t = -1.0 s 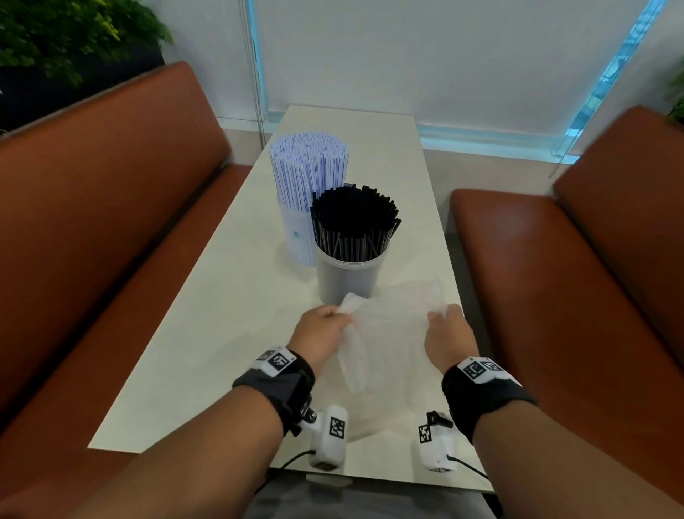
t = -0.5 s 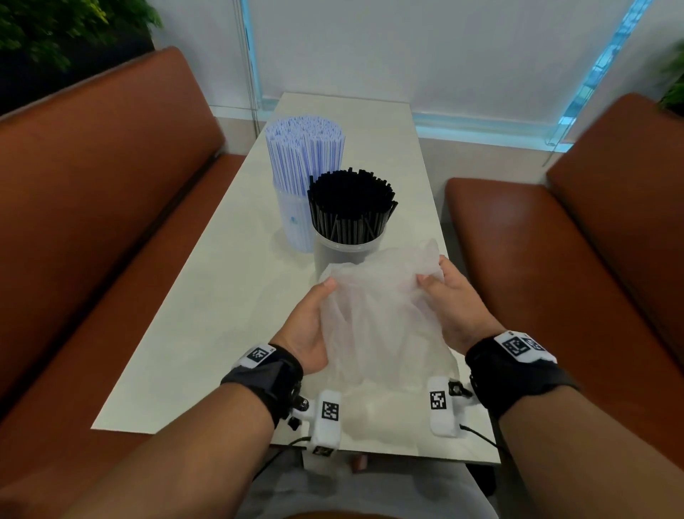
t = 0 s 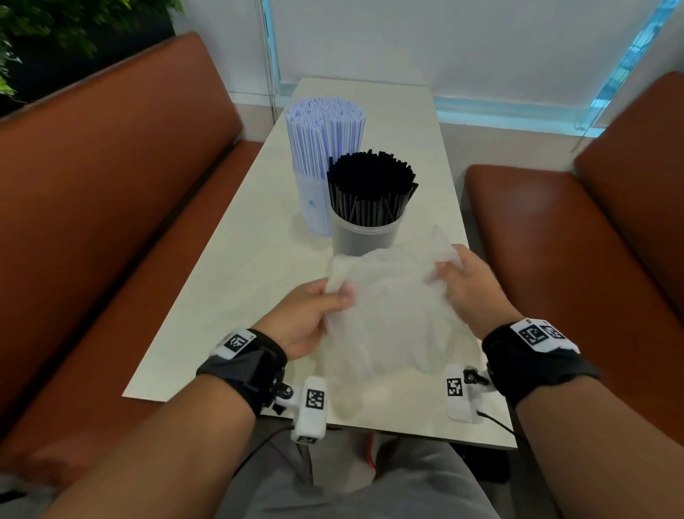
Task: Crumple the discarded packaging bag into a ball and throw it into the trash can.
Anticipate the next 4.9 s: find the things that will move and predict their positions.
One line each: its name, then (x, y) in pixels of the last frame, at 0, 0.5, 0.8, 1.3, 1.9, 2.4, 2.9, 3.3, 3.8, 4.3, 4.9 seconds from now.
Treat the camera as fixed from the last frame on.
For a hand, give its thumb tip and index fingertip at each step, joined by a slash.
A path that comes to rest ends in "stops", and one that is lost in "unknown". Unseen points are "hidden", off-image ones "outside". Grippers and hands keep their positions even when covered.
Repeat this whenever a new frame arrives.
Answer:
translucent white plastic bag: (393, 316) (375, 339) (383, 314) (374, 307) (353, 353) (363, 320) (368, 315) (367, 330) (348, 290) (405, 292) (590, 351)
left hand: (350, 301)/(357, 291) (334, 300)/(310, 323) (335, 307)/(332, 315) (310, 305)/(322, 283) (315, 285)/(323, 280) (355, 296)/(362, 296) (346, 317)/(354, 297) (327, 267)/(365, 292) (341, 278)/(330, 269) (395, 290)/(387, 282) (573, 352)/(560, 343)
right hand: (438, 262)/(429, 261) (415, 312)/(436, 323) (427, 295)/(427, 299) (417, 319)/(417, 308) (364, 343)/(355, 318) (363, 319)/(360, 303) (387, 320)/(370, 299) (380, 314)/(383, 308) (356, 300)/(348, 288) (424, 299)/(430, 293) (601, 366)/(600, 356)

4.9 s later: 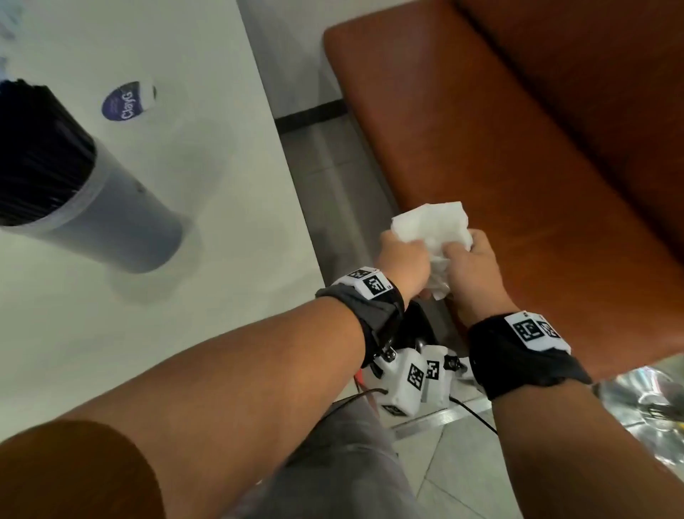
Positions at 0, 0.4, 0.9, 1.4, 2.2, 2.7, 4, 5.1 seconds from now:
translucent white plastic bag: (433, 235) (429, 290) (413, 324) (410, 326) hidden hidden hidden hidden
cup of black straws: (80, 193) (80, 193) (80, 193) (80, 193) (80, 193) (80, 193) (94, 31) (123, 57)
left hand: (415, 245)/(408, 236) (410, 288)/(401, 287) (408, 308)/(401, 313) (395, 326)/(379, 311) (447, 234)/(449, 253) outside/(3, 297) (5, 105)/outside (41, 118)/outside
right hand: (445, 249)/(442, 237) (447, 293)/(432, 297) (417, 330)/(415, 334) (428, 329)/(440, 336) (454, 273)/(436, 276) (52, 242)/(97, 208) (65, 72)/(104, 7) (114, 109)/(129, 44)

